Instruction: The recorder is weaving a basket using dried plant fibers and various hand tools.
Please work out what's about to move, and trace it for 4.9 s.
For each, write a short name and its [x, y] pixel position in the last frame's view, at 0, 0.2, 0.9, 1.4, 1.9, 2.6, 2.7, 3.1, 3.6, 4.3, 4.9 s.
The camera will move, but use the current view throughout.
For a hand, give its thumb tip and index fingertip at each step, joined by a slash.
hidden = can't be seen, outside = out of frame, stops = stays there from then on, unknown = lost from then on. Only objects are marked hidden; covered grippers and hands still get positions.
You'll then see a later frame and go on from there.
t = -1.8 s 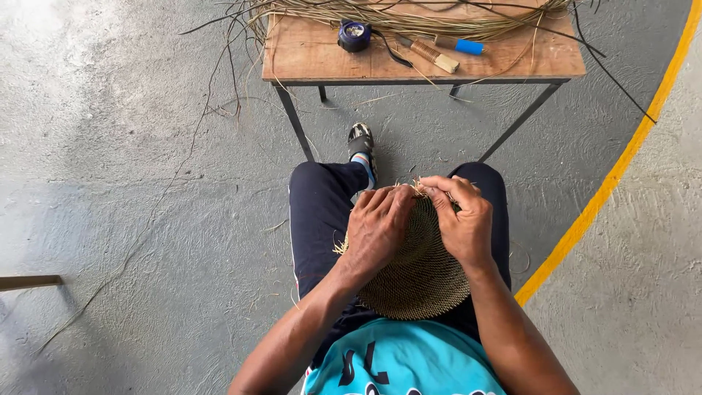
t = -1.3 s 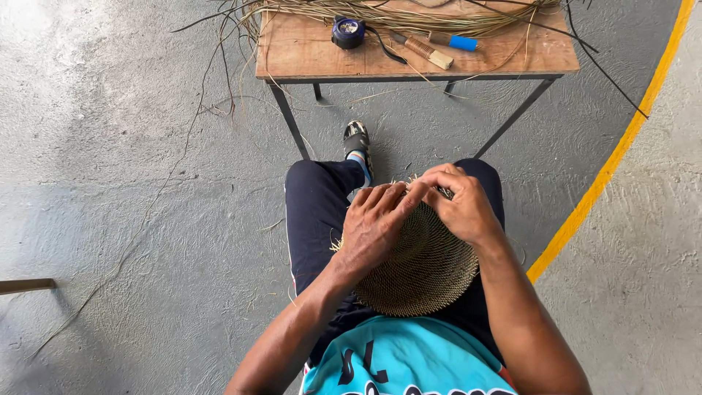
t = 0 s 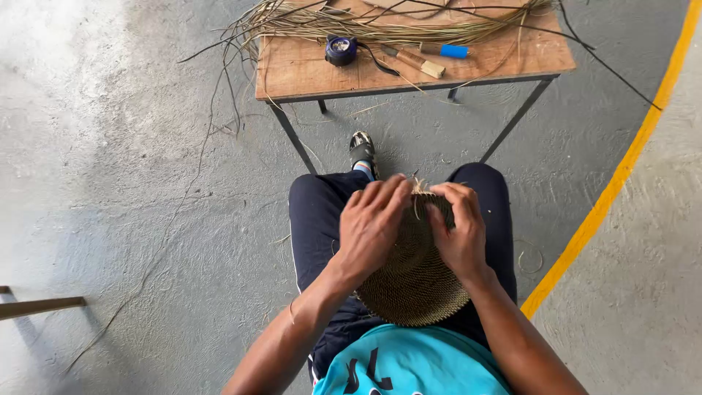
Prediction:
left hand: [402, 210]/[410, 180] [391, 203]/[379, 190] [393, 205]/[378, 204] [393, 204]/[378, 208] [393, 201]/[386, 193] [400, 203]/[394, 195] [395, 210]/[398, 195] [407, 207]/[395, 204] [406, 208]/[398, 197] [398, 215]/[408, 192] [394, 214]/[406, 193]
right hand: [429, 204]/[437, 186] [435, 199]/[442, 184] [420, 198]/[426, 190] [415, 198]/[425, 190] [419, 202]/[423, 186] [412, 213]/[412, 208] [416, 210]/[413, 208] [417, 193]/[425, 181] [410, 205]/[408, 190] [415, 203]/[414, 192] [413, 200]/[412, 190]

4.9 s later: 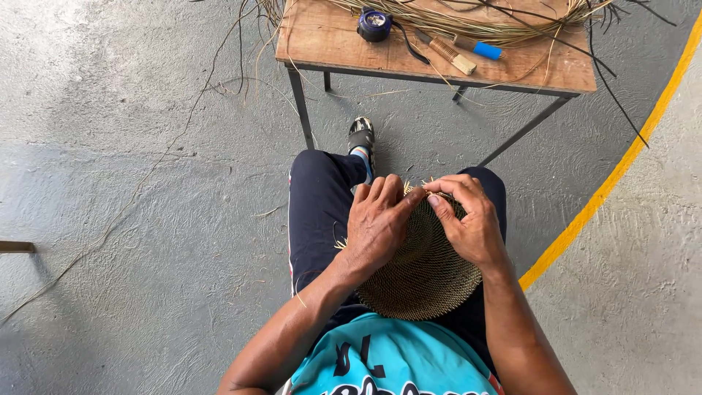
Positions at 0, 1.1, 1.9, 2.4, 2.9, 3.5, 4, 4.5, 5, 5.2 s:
round woven fiber basket: [417, 256] [422, 255] [421, 255] [419, 254] [425, 253] [427, 261] [432, 265] [423, 264] stops
left hand: [406, 207]/[425, 188] [411, 208]/[417, 190] [410, 208]/[419, 190] [408, 203]/[411, 192] [423, 239]/[433, 205] [430, 252]/[432, 216] [409, 222]/[422, 205] [409, 213]/[414, 200] [411, 200]/[412, 193] [413, 204]/[415, 194]
right hand: [430, 196]/[431, 186] [431, 192]/[432, 187] [427, 190]/[430, 190] [452, 214]/[446, 210] [439, 218]/[432, 220] [434, 235]/[434, 240] [427, 222]/[435, 215] [426, 214]/[430, 209] [414, 245]/[426, 236] [422, 215]/[432, 207]

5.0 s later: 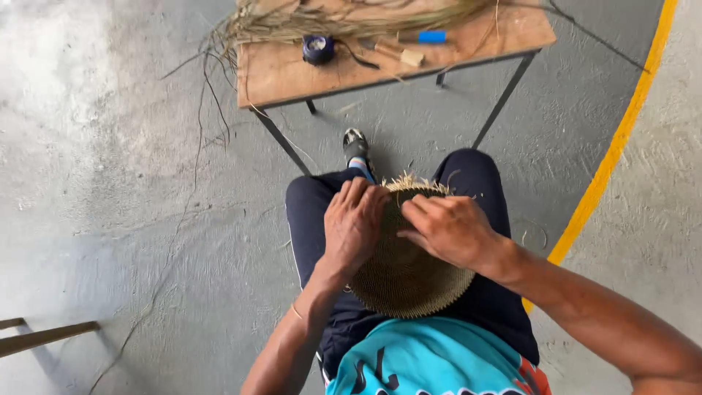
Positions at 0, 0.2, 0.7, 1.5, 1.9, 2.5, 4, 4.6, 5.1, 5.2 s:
round woven fiber basket: [412, 250] [411, 252] [411, 252] [408, 253] [409, 251] [412, 252] [396, 245] [405, 248] stops
blue-handled awl: [422, 37] [422, 37] [422, 37] [422, 37] [422, 37] [422, 37] [452, 118] [391, 238] stops
left hand: [384, 197]/[383, 190] [386, 200]/[385, 190] [384, 205]/[382, 196] [390, 195]/[377, 193] [384, 199]/[379, 186] [384, 198]/[380, 193] [369, 192]/[370, 183] [376, 196]/[375, 182] stops
right hand: [401, 238]/[411, 227] [402, 208]/[408, 198] [400, 204]/[410, 204] [396, 197]/[390, 184] [393, 196]/[394, 185] [392, 198]/[393, 187] [441, 115]/[443, 95] [391, 221]/[385, 219] [396, 214]/[386, 214] [398, 215]/[386, 215]

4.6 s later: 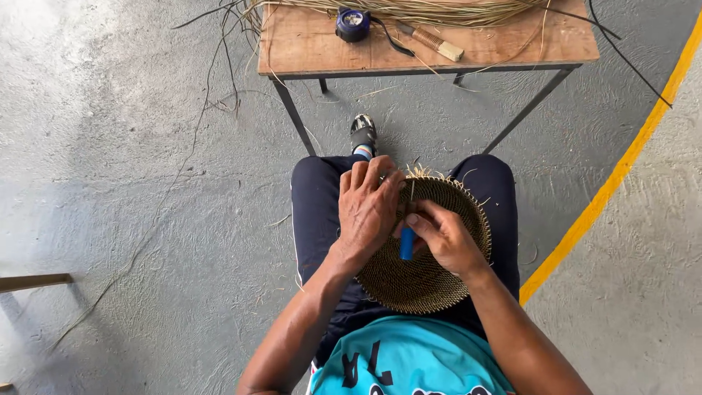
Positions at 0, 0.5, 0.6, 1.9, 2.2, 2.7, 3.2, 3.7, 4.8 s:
blue-handled awl: [408, 233] [408, 228] [411, 229] [418, 265] stops
left hand: [399, 188]/[400, 173] [403, 190]/[404, 177] [403, 189]/[403, 176] [413, 200]/[418, 189] [414, 199]/[419, 186] [414, 200]/[417, 188] [413, 198]/[416, 188] [414, 197]/[414, 186] [410, 167]/[417, 162]
right hand: [410, 216]/[401, 213] [415, 209]/[403, 207] [417, 210]/[403, 208] [458, 25]/[456, 23] [454, 25]/[457, 25] [465, 15]/[463, 14] [454, 15]/[455, 15] [447, 15]/[449, 17] [480, 170]/[482, 161]

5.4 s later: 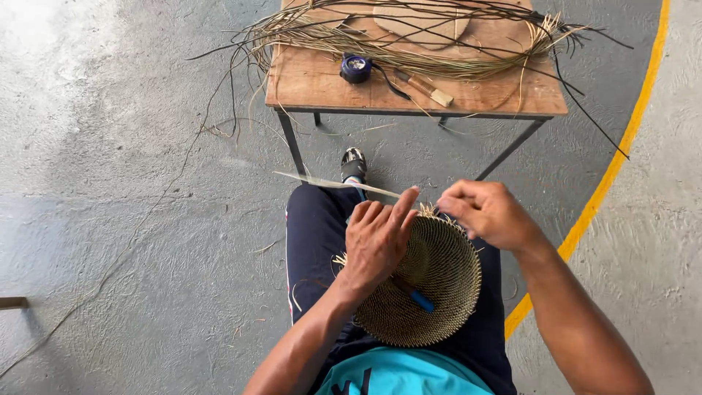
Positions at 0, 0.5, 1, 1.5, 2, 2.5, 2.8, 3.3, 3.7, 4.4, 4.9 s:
wooden-handled knife: [427, 89] [415, 86] [473, 89] [457, 179] [429, 186] [434, 185] [462, 169] [435, 189] [445, 185] [439, 196] [437, 190]
pale dried fiber strand: [367, 188] [393, 189] [391, 182] [400, 181] [403, 195] [404, 199] [404, 199] [400, 202] stops
left hand: [414, 215]/[411, 193] [390, 195]/[397, 198] [390, 191]/[397, 192] [396, 192]/[404, 194] [396, 202]/[406, 211] [396, 207]/[405, 215] [395, 209]/[403, 219] [392, 210]/[400, 220] [393, 212]/[399, 224] [401, 214]/[399, 213] [397, 210]/[392, 209]
right hand: [447, 203]/[446, 210] [418, 85]/[422, 72] [468, 93]/[472, 75] [449, 168]/[435, 162] [415, 191]/[409, 178] [422, 188]/[418, 175] [445, 173]/[445, 162] [420, 191]/[417, 180] [434, 185]/[429, 175] [424, 191]/[420, 188] [426, 189]/[421, 173]

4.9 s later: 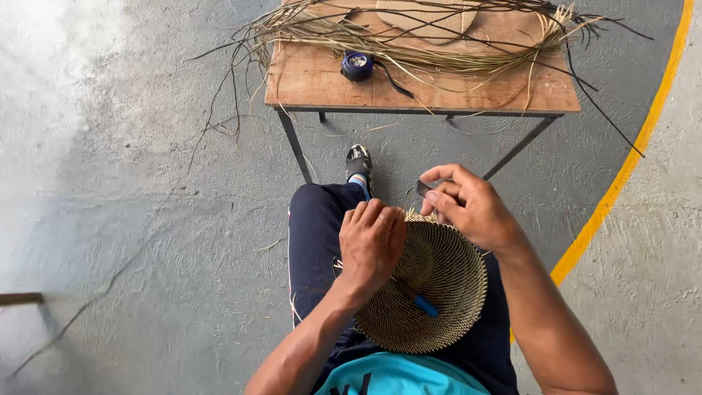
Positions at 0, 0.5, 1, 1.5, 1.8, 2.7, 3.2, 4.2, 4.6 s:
wooden-handled knife: [442, 196] [441, 201] [458, 193] [446, 203] [449, 205] [466, 220] [428, 215] [446, 84] [460, 81]
left hand: [402, 217]/[397, 216] [405, 220]/[399, 213] [403, 221]/[397, 213] [404, 220]/[397, 214] [402, 220]/[397, 214] [403, 218]/[399, 217] [403, 219]/[401, 220] [395, 215]/[395, 216] [402, 206]/[394, 194]
right hand: [431, 195]/[426, 178] [428, 199]/[425, 188] [445, 196]/[437, 185] [433, 201]/[426, 189] [439, 203]/[430, 191] [466, 221]/[448, 213] [416, 215]/[410, 202] [433, 75]/[434, 75] [425, 191]/[423, 188]

